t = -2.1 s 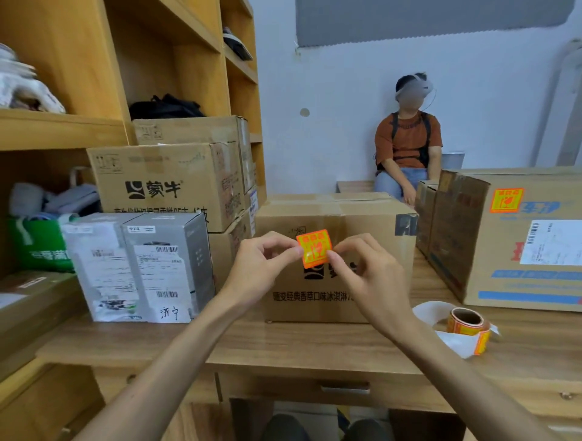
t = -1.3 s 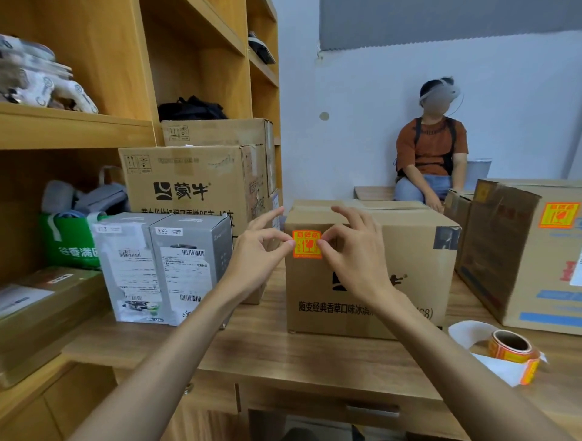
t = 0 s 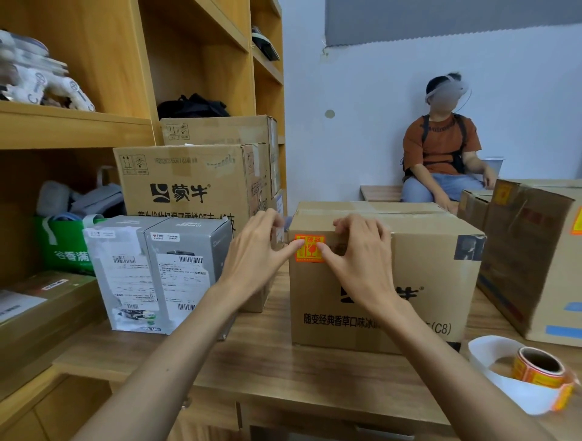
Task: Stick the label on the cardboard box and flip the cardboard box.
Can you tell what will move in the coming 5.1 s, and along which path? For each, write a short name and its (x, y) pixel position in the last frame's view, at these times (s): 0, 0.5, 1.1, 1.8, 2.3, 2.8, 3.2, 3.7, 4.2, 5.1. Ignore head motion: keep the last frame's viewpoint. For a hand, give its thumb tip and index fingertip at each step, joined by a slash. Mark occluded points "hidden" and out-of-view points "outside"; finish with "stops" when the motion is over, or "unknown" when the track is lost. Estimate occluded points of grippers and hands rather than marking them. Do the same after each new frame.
Mengniu vanilla ice cream cardboard box (75g×45): (384, 280) (384, 281) (386, 281) (383, 276) (400, 274) (394, 278) (376, 274) stops
orange and yellow fragile sticker: (309, 248) (311, 249) (309, 250) (315, 248) (363, 250) (416, 256) hidden hidden hidden hidden
roll of fragile stickers with white backing: (538, 373) (538, 373) (538, 373) (538, 373) (538, 373) (538, 373) (538, 373) (538, 373) (557, 381) (527, 368)
left hand: (302, 240)/(285, 230) (301, 235)/(301, 223) (302, 252)/(300, 224) (303, 246)/(304, 224) (315, 218)/(330, 201) (327, 236)/(333, 214) (333, 244)/(336, 220) (375, 250)/(379, 220) (562, 389)/(536, 375) (484, 363)/(491, 370)
right hand: (321, 242)/(338, 235) (320, 235)/(333, 230) (321, 255)/(335, 232) (324, 247)/(336, 229) (338, 249)/(367, 234) (398, 257)/(408, 243) (426, 245)/(420, 221) (455, 271)/(449, 254) (565, 364)/(565, 368) (513, 372)/(517, 365)

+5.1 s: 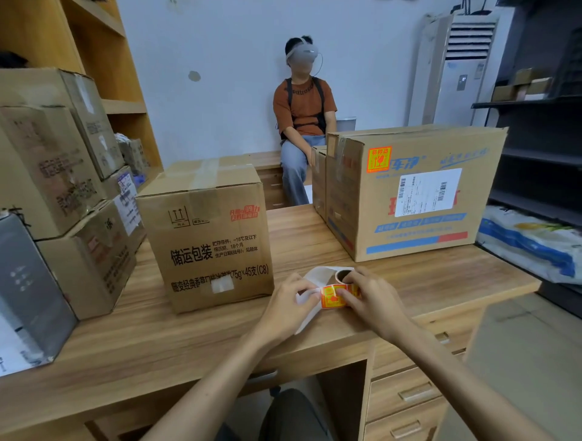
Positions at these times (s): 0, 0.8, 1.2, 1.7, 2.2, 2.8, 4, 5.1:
orange and yellow fragile sticker: (334, 296) (334, 298) (335, 299) (336, 297) (358, 302) (325, 276) (163, 224) (164, 214)
roll of fragile stickers with white backing: (345, 285) (344, 283) (343, 283) (342, 283) (342, 283) (331, 289) stops
left hand: (320, 291)/(324, 295) (320, 294)/(326, 299) (322, 295)/(328, 298) (316, 290)/(321, 292) (314, 290)/(321, 287) (307, 255)/(309, 261) (147, 221)/(148, 227) (155, 209)/(148, 221)
right hand: (338, 291)/(342, 284) (323, 298)/(335, 299) (326, 298)/(334, 300) (342, 302)/(346, 306) (372, 306)/(376, 310) (333, 271)/(341, 279) (176, 219)/(185, 225) (179, 210)/(186, 212)

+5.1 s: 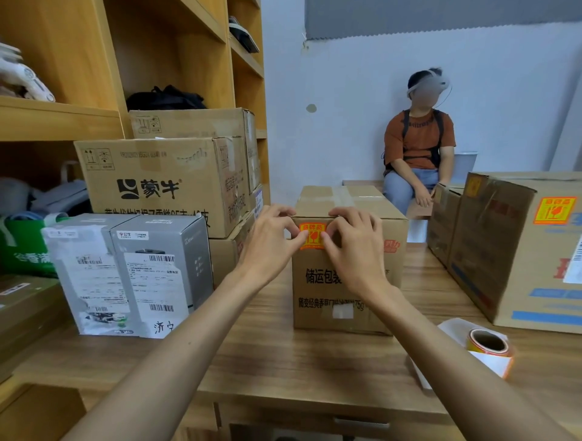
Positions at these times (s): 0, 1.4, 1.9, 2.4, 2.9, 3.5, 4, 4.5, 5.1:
Mengniu vanilla ice cream cardboard box (75g×45): (348, 262) (348, 261) (347, 261) (341, 261) (346, 259) (352, 255) (341, 251) (343, 206) (428, 110)
orange and yellow fragile sticker: hidden hidden hidden hidden hidden (326, 231) (296, 225) (294, 167) (381, 58)
orange and yellow fragile sticker: (312, 235) (313, 235) (312, 235) (308, 235) (291, 224) hidden hidden hidden hidden
left hand: (306, 231)/(298, 239) (302, 242)/(300, 214) (306, 242)/(297, 216) (298, 236)/(297, 212) (349, 263)/(336, 215) (319, 240)/(299, 202) (315, 269)/(284, 235) (313, 219)/(289, 185) (395, 120)/(368, 85)
right hand: (325, 234)/(331, 237) (320, 241)/(336, 218) (316, 245)/(335, 220) (352, 222)/(358, 202) (348, 229)/(353, 213) (409, 220)/(412, 206) (390, 256)/(401, 240) (392, 205)/(402, 198) (492, 103)/(504, 97)

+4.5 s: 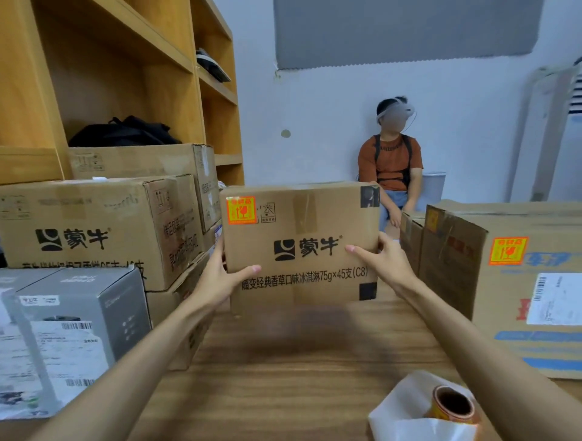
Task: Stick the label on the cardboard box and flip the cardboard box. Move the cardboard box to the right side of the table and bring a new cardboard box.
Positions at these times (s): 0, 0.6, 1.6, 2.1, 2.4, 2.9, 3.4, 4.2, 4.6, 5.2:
Mengniu vanilla ice cream cardboard box (75g×45): (301, 246) (394, 137) (492, 154) (484, 174) stops
Mengniu cardboard box with shipping slip (65g×40): (98, 232) (98, 232) (98, 232) (98, 232) (98, 232) (98, 232) (92, 238) (138, 201) (255, 232) (287, 327)
orange and yellow fragile sticker: (241, 210) (325, 98) (435, 131) (444, 142) stops
left hand: (262, 267)/(237, 229) (343, 160)/(315, 125) (444, 176)/(418, 149) (430, 177)/(411, 158) (376, 170)/(369, 158) (195, 218)/(191, 203) (24, 219)/(5, 179) (79, 182)/(56, 140) (200, 204)/(180, 162) (229, 312)/(222, 271)
right hand: (348, 247)/(360, 237) (438, 142)/(450, 135) (527, 159)/(531, 151) (546, 161)/(566, 154) (479, 160)/(485, 151) (271, 215)/(282, 203) (122, 217)/(145, 181) (172, 183)/(192, 150) (310, 214)/(330, 170) (341, 315)/(352, 271)

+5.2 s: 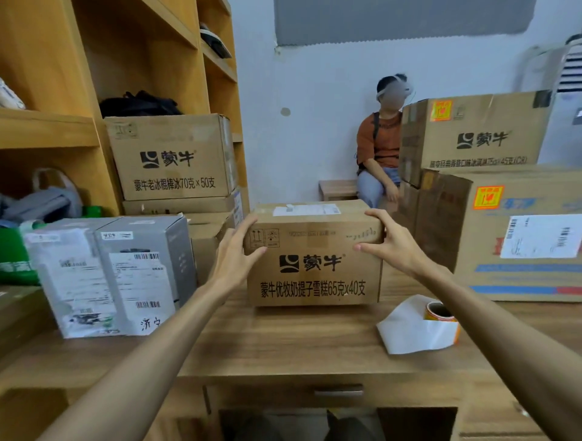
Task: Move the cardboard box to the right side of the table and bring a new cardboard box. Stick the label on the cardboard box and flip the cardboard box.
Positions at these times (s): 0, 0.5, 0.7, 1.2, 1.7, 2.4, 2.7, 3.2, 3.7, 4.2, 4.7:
orange and yellow fragile sticker: hidden hidden hidden hidden (427, 326) (419, 329) (416, 329) (420, 330) (418, 333) (445, 340) (412, 287)
left hand: (265, 248)/(258, 215) (292, 250)/(290, 225) (370, 296)/(370, 279) (449, 332)/(435, 327) (394, 315)/(408, 307) (404, 320)/(405, 325) (400, 319)/(406, 319) (406, 322)/(422, 326) (407, 322)/(418, 322) (394, 314)/(403, 315) (388, 271)/(390, 276)
right hand: (356, 248)/(364, 215) (372, 257)/(376, 217) (410, 282)/(409, 253) (453, 327)/(442, 319) (434, 324)/(429, 312) (424, 324)/(433, 316) (421, 324)/(435, 330) (412, 326)/(422, 336) (418, 331)/(421, 331) (464, 345)/(462, 350) (424, 292)/(426, 297)

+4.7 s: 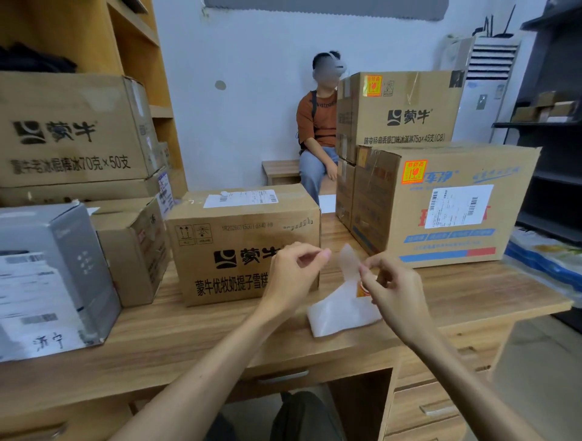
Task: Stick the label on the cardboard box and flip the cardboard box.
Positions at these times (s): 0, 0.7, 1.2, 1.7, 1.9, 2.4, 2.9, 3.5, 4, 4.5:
Mengniu cardboard box with shipping slip (65g×40): (245, 246) (245, 246) (245, 246) (245, 246) (245, 246) (245, 246) (249, 241) (260, 241) stops
orange and yellow fragile sticker: (350, 265) (241, 251) (211, 254) (192, 236) (195, 239) (193, 236) (193, 232) (212, 238) stops
left hand: (327, 251)/(329, 256) (232, 251)/(238, 257) (196, 252)/(198, 255) (179, 234)/(184, 238) (182, 236)/(186, 239) (182, 233)/(184, 237) (183, 230)/(172, 239) (203, 229)/(196, 220) (202, 236)/(194, 221) (206, 246)/(194, 219)
right hand: (361, 269)/(363, 273) (259, 263)/(265, 264) (226, 251)/(227, 255) (207, 235)/(209, 238) (209, 237)/(211, 240) (208, 235)/(211, 237) (206, 233)/(216, 231) (220, 227)/(232, 215) (220, 232)/(234, 218) (222, 243)/(235, 216)

